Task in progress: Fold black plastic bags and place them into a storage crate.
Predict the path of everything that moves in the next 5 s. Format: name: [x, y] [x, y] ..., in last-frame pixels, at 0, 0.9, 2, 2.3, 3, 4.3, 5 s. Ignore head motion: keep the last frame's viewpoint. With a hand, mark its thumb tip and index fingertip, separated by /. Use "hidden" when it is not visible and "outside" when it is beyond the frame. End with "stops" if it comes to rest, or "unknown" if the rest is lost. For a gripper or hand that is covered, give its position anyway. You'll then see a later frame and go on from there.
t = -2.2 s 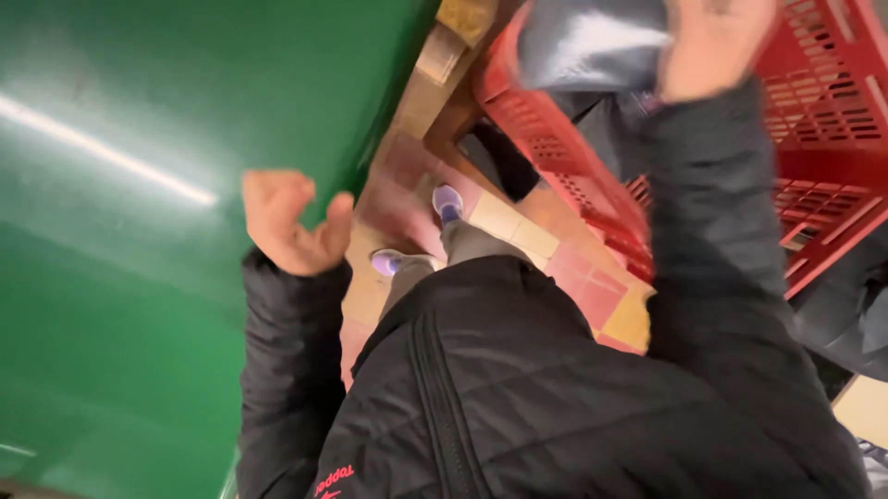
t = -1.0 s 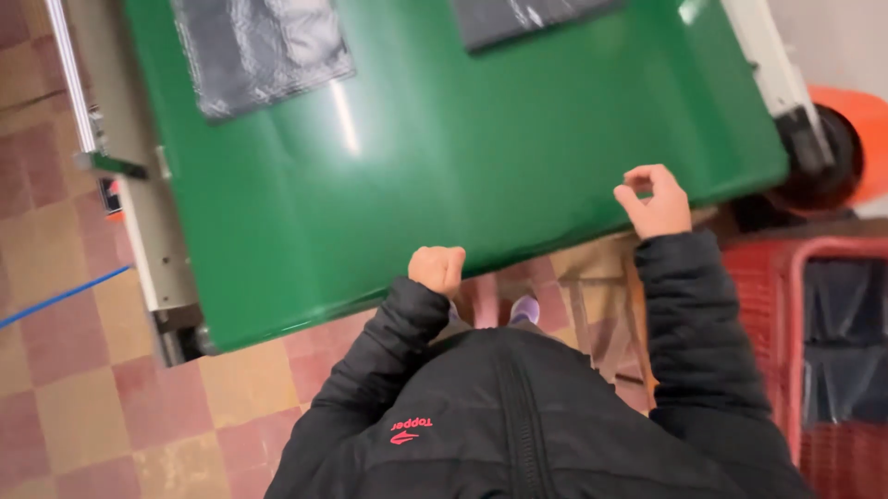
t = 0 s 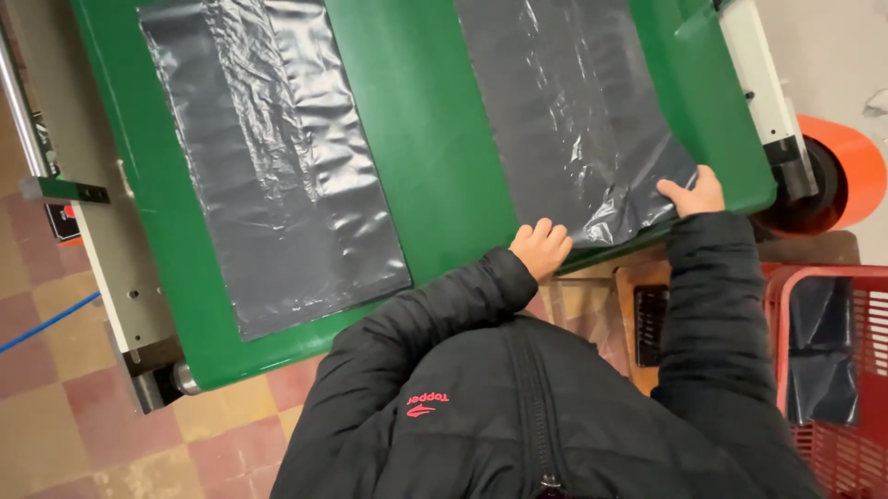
black plastic bag: [576, 111] [505, 106] [507, 121] [530, 160] [555, 181] [514, 224] [514, 224]
black plastic bag: [275, 159] [275, 159] [275, 159] [275, 159] [275, 159] [47, 395] [174, 257]
left hand: [560, 255]/[556, 249] [428, 86]/[420, 73] [512, 133]/[512, 121] [432, 123]/[490, 128] [503, 244]/[499, 236] [346, 309]/[339, 303] [224, 184]/[224, 176]
right hand: [661, 183]/[683, 162] [607, 57]/[602, 62] [533, 79]/[541, 51] [551, 129]/[553, 114] [513, 250]/[507, 215] [350, 320]/[329, 286] [383, 153]/[389, 144]

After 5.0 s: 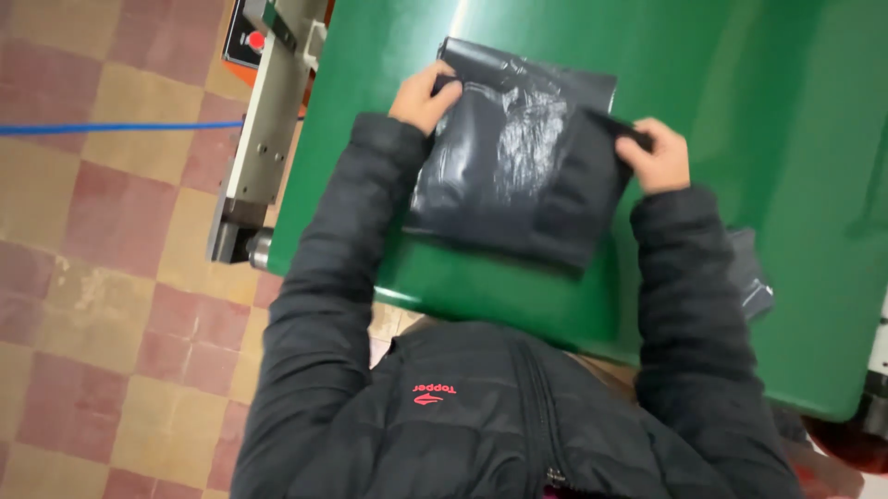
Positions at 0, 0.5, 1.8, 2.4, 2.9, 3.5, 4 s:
black plastic bag: [746, 274] [746, 274] [746, 274] [746, 274] [746, 274] [754, 236] [829, 295]
black plastic bag: [516, 155] [514, 172] [509, 179] [533, 201] [636, 226] [637, 206] [619, 192]
left hand: [461, 92]/[460, 85] [471, 46]/[455, 42] [455, 206]/[452, 204] [546, 177]/[528, 167] [677, 205]/[666, 195] [708, 199]/[713, 158] [719, 225]/[746, 216]
right hand: [620, 141]/[628, 135] [587, 90]/[609, 63] [510, 240]/[505, 206] [567, 232]/[562, 216] [707, 246]/[742, 255] [725, 228]/[768, 229] [753, 256]/[836, 233]

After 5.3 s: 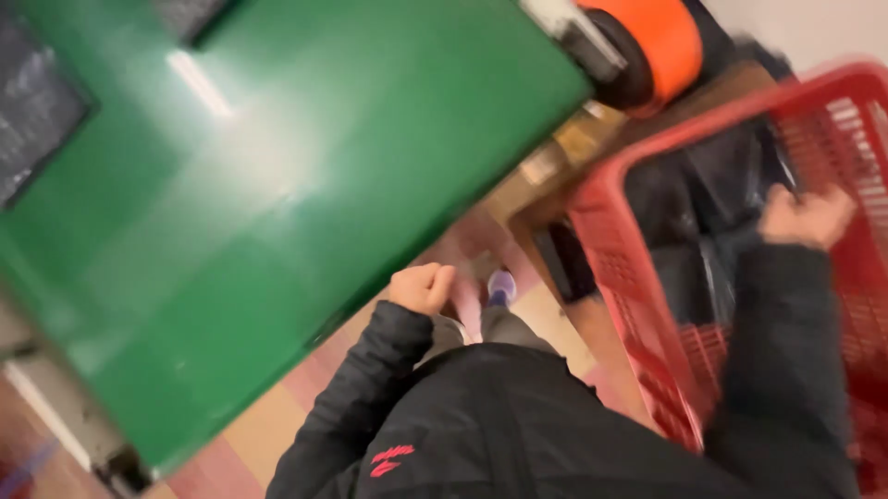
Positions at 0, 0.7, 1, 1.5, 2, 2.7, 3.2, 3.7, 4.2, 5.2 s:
black plastic bag: [191, 14] [381, 126] [390, 115] [275, 272] [348, 208] [320, 226] [331, 252] [328, 253] [391, 219] [341, 279]
black plastic bag: [35, 104] [35, 104] [35, 104] [35, 104] [35, 104] [35, 104] [35, 104] [35, 104] [35, 104] [117, 372]
left hand: [444, 265]/[434, 282] [436, 285]/[415, 248] [446, 284]/[422, 252] [305, 381]/[309, 369] [249, 180]/[242, 182] [312, 205]/[327, 182] [269, 276]/[281, 254] [341, 303]/[328, 301] [352, 206]/[374, 239] [238, 404]/[213, 395]
right hand: [787, 200]/[821, 186] [515, 139]/[550, 108] [546, 142]/[587, 118] [504, 226]/[486, 226] [373, 106]/[387, 112] [332, 139]/[329, 139] [406, 247]/[394, 251] [410, 252]/[397, 250] [422, 269]/[417, 266] [220, 402]/[202, 363]

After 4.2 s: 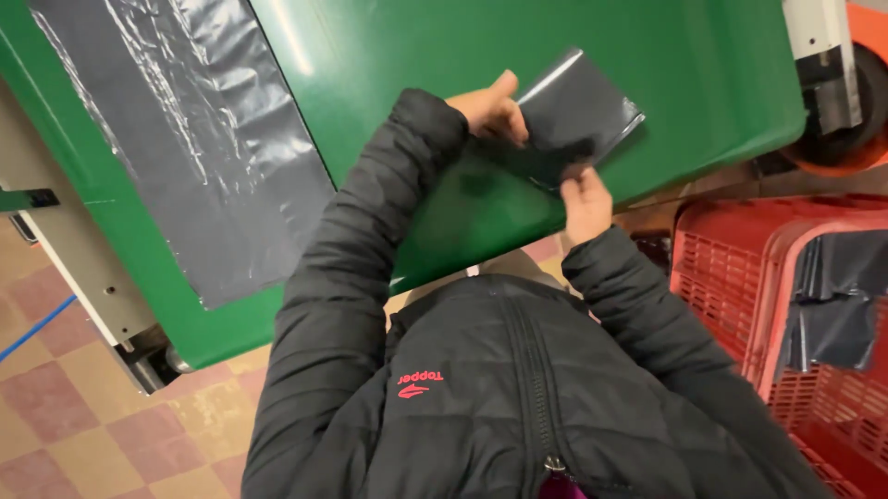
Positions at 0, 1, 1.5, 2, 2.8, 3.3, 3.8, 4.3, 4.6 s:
black plastic bag: [572, 118] [512, 164] stops
black plastic bag: [191, 139] [210, 201] [221, 212] [263, 123] [217, 135] [211, 158] [253, 170] [337, 151] [384, 161]
left hand: [518, 93]/[520, 140] [322, 273]/[302, 256] [232, 331]/[231, 319] [122, 70]/[116, 71] [138, 93]/[199, 83] [167, 206]/[128, 182] [259, 230]/[260, 226] [295, 137]/[271, 129] [341, 150]/[325, 138]
right hand: [557, 188]/[552, 183] [336, 260]/[315, 214] [389, 248]/[388, 242] [262, 10]/[271, 4] [210, 72]/[201, 74] [282, 164]/[277, 166] [286, 244]/[259, 236] [364, 165]/[354, 154] [408, 171]/[428, 149]

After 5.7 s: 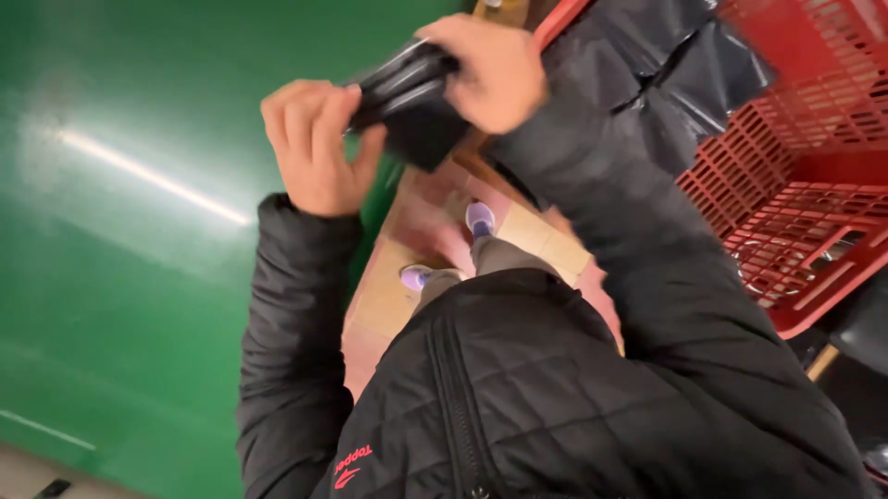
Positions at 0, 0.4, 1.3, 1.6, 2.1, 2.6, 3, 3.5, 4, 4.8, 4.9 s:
black plastic bag: [413, 104] [616, 90] hidden hidden hidden hidden hidden hidden hidden hidden hidden
black plastic bag: [409, 100] [615, 87] hidden hidden hidden hidden hidden hidden hidden hidden hidden
black plastic bag: hidden hidden hidden [46, 22] [46, 22] [299, 52] [257, 116] [263, 87] [264, 77] [244, 135] [231, 139]
left hand: [366, 121]/[350, 98] [403, 185]/[395, 194] [333, 252]/[338, 270] [300, 288]/[299, 308] [349, 233]/[343, 227] [393, 185]/[350, 148] [326, 254]/[321, 247] [114, 90]/[110, 92] [117, 64]/[108, 72] [183, 199]/[207, 172] [212, 203]/[187, 192]
right hand: [453, 75]/[428, 31] [639, 107]/[647, 98] [381, 130]/[380, 119] [345, 157]/[343, 148] [443, 19]/outside [447, 16]/outside [443, 53]/[437, 53] outside outside [316, 121]/[300, 123] [316, 123]/[301, 125]

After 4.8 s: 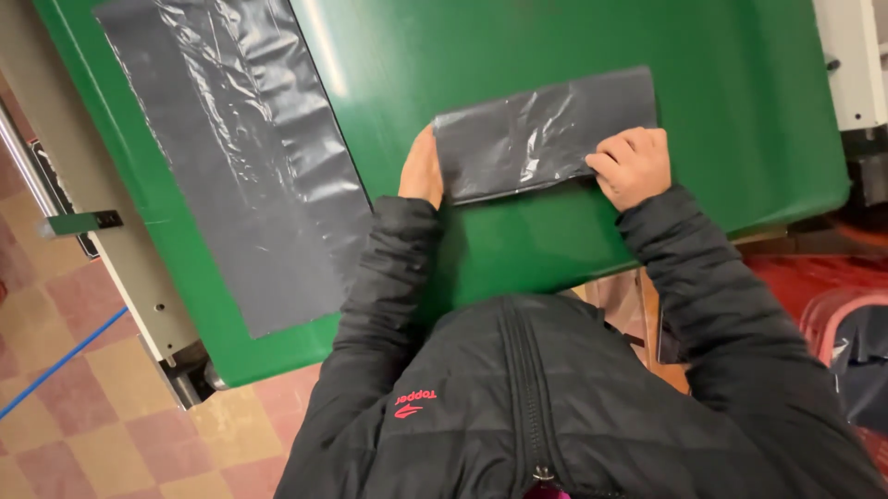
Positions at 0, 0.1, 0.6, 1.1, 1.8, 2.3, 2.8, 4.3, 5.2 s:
black plastic bag: [544, 136] [541, 135] [571, 159] [577, 169] [456, 258] stops
black plastic bag: [236, 155] [236, 155] [236, 155] [236, 155] [322, 206] [333, 189] [370, 210] [353, 223] [405, 202]
left hand: [423, 134]/[443, 120] [453, 159]/[431, 131] [532, 220]/[523, 211] [545, 153]/[525, 146] [384, 303]/[360, 280] [371, 278]/[360, 273] [242, 286]/[242, 282] [259, 306]/[224, 284] [320, 212]/[332, 223]
right hand: [599, 165]/[592, 160] [593, 164]/[588, 159] [531, 228]/[519, 206] [591, 205]/[591, 184] [403, 259]/[385, 228] [379, 269]/[362, 263] [410, 213]/[419, 209] [356, 267]/[344, 270] [399, 252]/[394, 237]

